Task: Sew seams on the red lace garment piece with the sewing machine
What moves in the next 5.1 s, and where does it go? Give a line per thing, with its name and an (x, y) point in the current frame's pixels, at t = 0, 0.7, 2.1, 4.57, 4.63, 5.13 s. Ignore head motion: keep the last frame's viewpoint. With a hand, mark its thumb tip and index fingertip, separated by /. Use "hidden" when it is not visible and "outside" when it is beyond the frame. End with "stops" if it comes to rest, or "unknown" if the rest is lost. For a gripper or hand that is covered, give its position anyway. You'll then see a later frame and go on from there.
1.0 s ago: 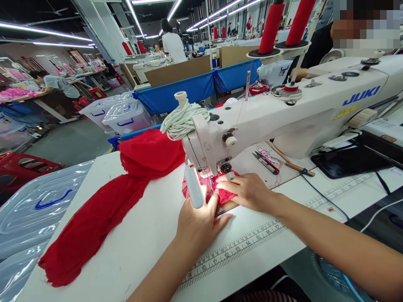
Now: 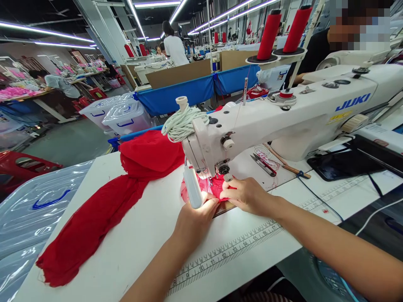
left hand: (213, 202)/(219, 204) (228, 222)/(219, 204) (231, 230)/(220, 202) (229, 216)/(216, 191) (228, 216)/(216, 190) (229, 218)/(213, 192)

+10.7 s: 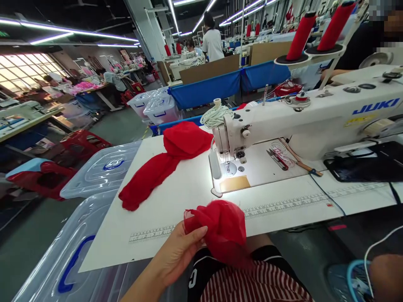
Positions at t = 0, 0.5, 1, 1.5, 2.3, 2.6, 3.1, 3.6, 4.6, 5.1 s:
red lace garment piece: (219, 228) (233, 203) (237, 190) (238, 190) (240, 192) (242, 191) (242, 189) (242, 196) (227, 192) (226, 187)
left hand: (210, 226)/(212, 219) (229, 195)/(229, 189) (229, 185)/(229, 184) (241, 192)/(239, 184) (235, 185)/(233, 190) (230, 178)/(231, 187) (229, 180)/(232, 185) (232, 179)/(230, 189) (212, 176)/(215, 176) (216, 178)/(214, 187)

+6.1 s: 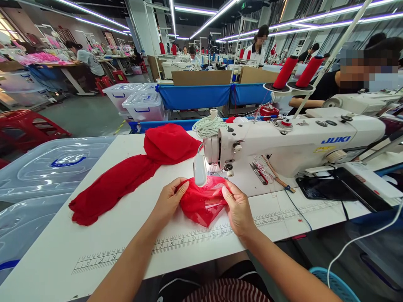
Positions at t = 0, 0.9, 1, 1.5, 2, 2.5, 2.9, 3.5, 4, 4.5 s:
red lace garment piece: (204, 200) (201, 205) (201, 205) (208, 205) (212, 200) (210, 201) (211, 201) (215, 202) (192, 213) (191, 209)
left hand: (191, 182)/(194, 186) (188, 179)/(188, 183) (188, 179)/(188, 184) (199, 191)/(205, 199) (195, 189)/(195, 198) (204, 205)/(205, 204) (204, 205)/(203, 213) (205, 213)/(197, 225) (179, 192)/(182, 193) (191, 222)/(187, 193)
right hand: (222, 186)/(217, 181) (219, 187)/(219, 182) (220, 187)/(219, 182) (222, 182)/(220, 181) (227, 182)/(224, 181) (220, 185)/(217, 179) (221, 184)/(219, 178) (226, 183)/(226, 183) (202, 213)/(199, 201) (204, 217)/(198, 201)

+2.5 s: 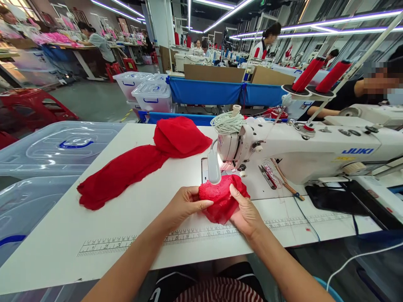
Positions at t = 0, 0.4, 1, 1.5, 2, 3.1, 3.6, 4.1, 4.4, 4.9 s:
red lace garment piece: (220, 199) (222, 199) (226, 200) (204, 209) (204, 205) (210, 219) (223, 213) (207, 216) (179, 145) (178, 137)
left hand: (215, 203)/(215, 201) (216, 202)/(213, 210) (216, 211)/(207, 222) (194, 186)/(195, 188) (204, 218)/(200, 188) (215, 184)/(215, 193) (219, 186)/(221, 190) (210, 183)/(211, 188) (190, 133)/(192, 127) (159, 118)/(156, 117)
right hand: (233, 184)/(228, 177) (234, 183)/(231, 176) (239, 183)/(237, 182) (214, 210)/(209, 198) (217, 214)/(211, 197) (218, 270)/(219, 251) (218, 275)/(210, 243) (226, 261)/(217, 250) (226, 217)/(216, 216) (228, 212)/(218, 215)

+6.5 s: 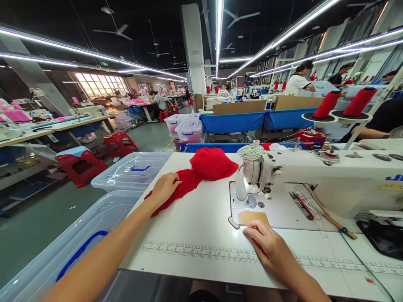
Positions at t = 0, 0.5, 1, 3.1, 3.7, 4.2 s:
red lace garment piece: (173, 186) (169, 185) hidden (246, 237) (277, 252) (277, 244)
left hand: (183, 181)/(179, 184) (176, 167)/(169, 174) unknown
right hand: (254, 236)/(245, 236) (254, 236)/(246, 237) (256, 237)/(246, 237) (258, 224)/(246, 217) (258, 215)/(259, 226) (257, 205)/(258, 214)

